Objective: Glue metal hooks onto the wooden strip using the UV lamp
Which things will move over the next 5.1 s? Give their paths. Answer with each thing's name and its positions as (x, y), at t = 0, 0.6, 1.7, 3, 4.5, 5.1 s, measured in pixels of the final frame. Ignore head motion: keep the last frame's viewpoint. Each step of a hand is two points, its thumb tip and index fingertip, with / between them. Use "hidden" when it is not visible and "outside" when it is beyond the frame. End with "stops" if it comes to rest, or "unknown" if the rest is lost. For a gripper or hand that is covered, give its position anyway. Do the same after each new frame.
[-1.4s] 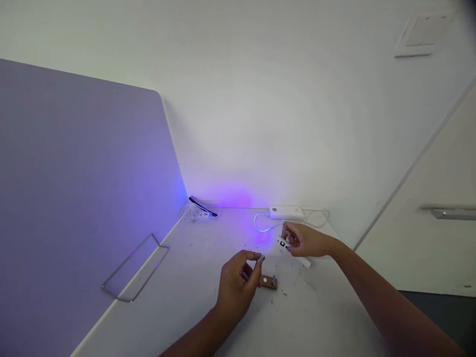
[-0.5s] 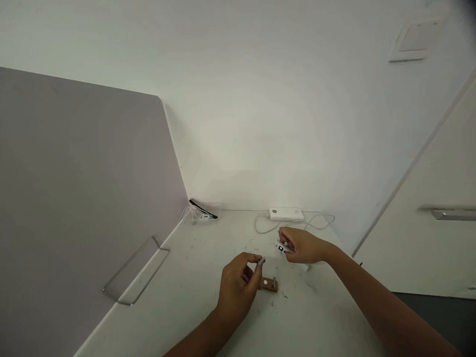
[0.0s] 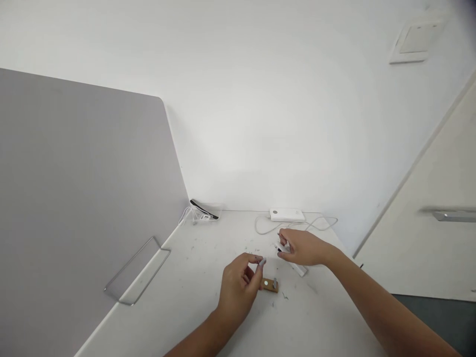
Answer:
white power bank: (286, 214) (286, 214) (287, 216) (289, 219) (301, 214) (301, 216)
right hand: (282, 255)/(287, 247) (300, 221)/(294, 216) (300, 225)/(292, 215) (297, 222)/(306, 225) (309, 227)/(316, 216) (304, 219)/(311, 218)

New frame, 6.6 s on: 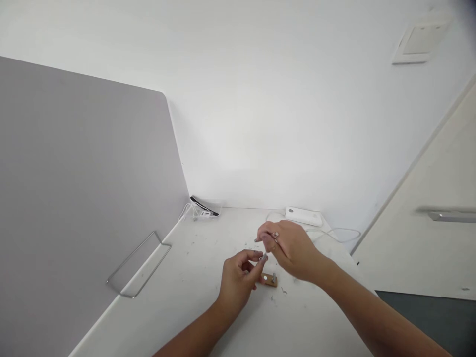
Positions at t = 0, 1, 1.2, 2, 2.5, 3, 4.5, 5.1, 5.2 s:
rose-gold pen-shaped tool: (268, 237) (275, 249) (269, 257) (269, 255) (274, 258) (273, 232) (273, 230) (269, 263) (267, 255)
left hand: (266, 258)/(265, 261) (266, 261)/(264, 263) (264, 262)/(263, 271) (264, 263)/(264, 268) (266, 262)/(264, 265) (268, 259)/(264, 262) (268, 263)/(266, 266) (264, 266)/(264, 271) (264, 266)/(264, 270)
right hand: (264, 233)/(263, 241) (265, 241)/(279, 258) (259, 251)/(262, 268) (264, 246)/(260, 261) (264, 247)/(270, 266) (268, 231)/(273, 241) (272, 223)/(268, 235) (262, 249)/(269, 271) (263, 244)/(263, 261)

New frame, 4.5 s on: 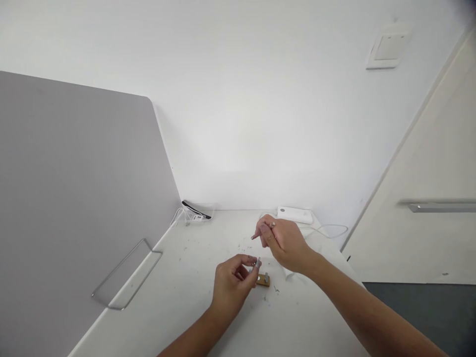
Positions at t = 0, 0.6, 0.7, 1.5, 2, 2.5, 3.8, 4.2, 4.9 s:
rose-gold pen-shaped tool: (263, 231) (259, 264) (257, 256) (255, 269) (267, 248) (261, 235) (258, 266) (261, 235) (259, 246)
left hand: (259, 264)/(258, 267) (256, 267)/(256, 272) (256, 267)/(256, 271) (252, 268)/(252, 275) (256, 263)/(255, 265) (256, 262)/(254, 263) stops
right hand: (261, 224)/(259, 236) (252, 251)/(259, 272) (253, 245)/(254, 262) (249, 259)/(250, 277) (257, 242)/(265, 257) (258, 230)/(257, 241) (248, 255)/(264, 276) (260, 231)/(257, 239) (255, 244)/(253, 251)

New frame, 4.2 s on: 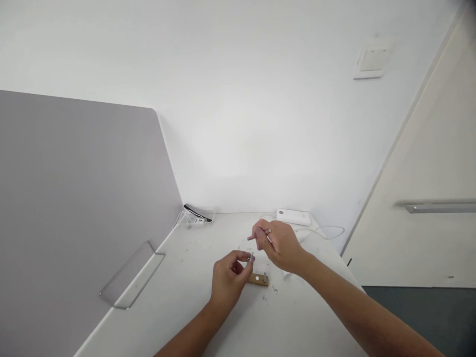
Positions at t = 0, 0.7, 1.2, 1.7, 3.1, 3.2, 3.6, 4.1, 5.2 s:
rose-gold pen-shaped tool: (258, 235) (256, 245) (262, 256) (262, 235) (257, 245) (259, 240) (264, 257) (253, 246) (261, 236)
right hand: (256, 231)/(254, 239) (252, 243)/(250, 250) (253, 244)/(265, 265) (258, 229)/(260, 243) (254, 238)/(253, 253) (257, 233)/(255, 244) (253, 247)/(265, 266) (252, 238)/(250, 252) (259, 234)/(260, 245)

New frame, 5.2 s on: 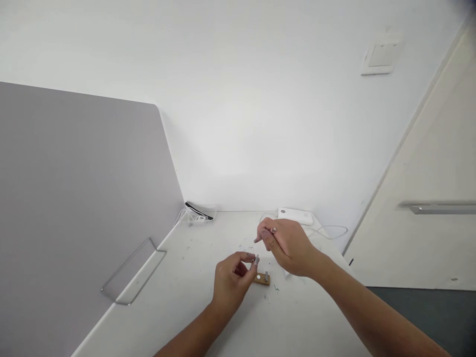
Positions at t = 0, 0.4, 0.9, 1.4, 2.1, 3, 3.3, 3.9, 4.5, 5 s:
rose-gold pen-shaped tool: (264, 235) (255, 257) (267, 248) (260, 239) (254, 260) (256, 244) (269, 237) (264, 230) (254, 246) (262, 259)
right hand: (262, 232)/(262, 244) (252, 249)/(253, 267) (258, 245)/(267, 257) (258, 236)/(257, 243) (250, 252)/(252, 267) (254, 235)/(253, 249) (263, 230)/(267, 244) (266, 222)/(264, 236) (254, 240)/(250, 251) (254, 247)/(263, 272)

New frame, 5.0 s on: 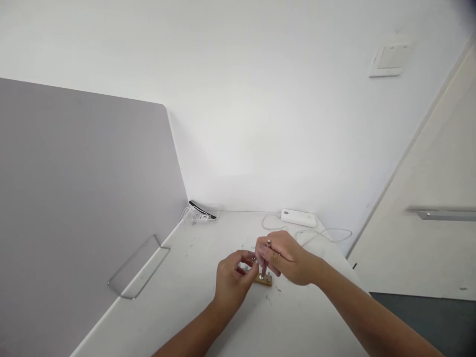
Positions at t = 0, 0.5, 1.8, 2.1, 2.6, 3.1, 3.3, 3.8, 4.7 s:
rose-gold pen-shaped tool: (266, 259) (268, 233) (265, 256) (253, 255) (263, 231) (255, 264) (263, 235) (268, 251) (266, 259)
right hand: (258, 247)/(266, 272) (268, 224)/(264, 240) (256, 243)/(267, 264) (252, 239)/(252, 262) (261, 225)/(262, 239) (251, 247)/(260, 274) (261, 225)/(260, 242) (256, 240)/(266, 259) (254, 246)/(266, 265)

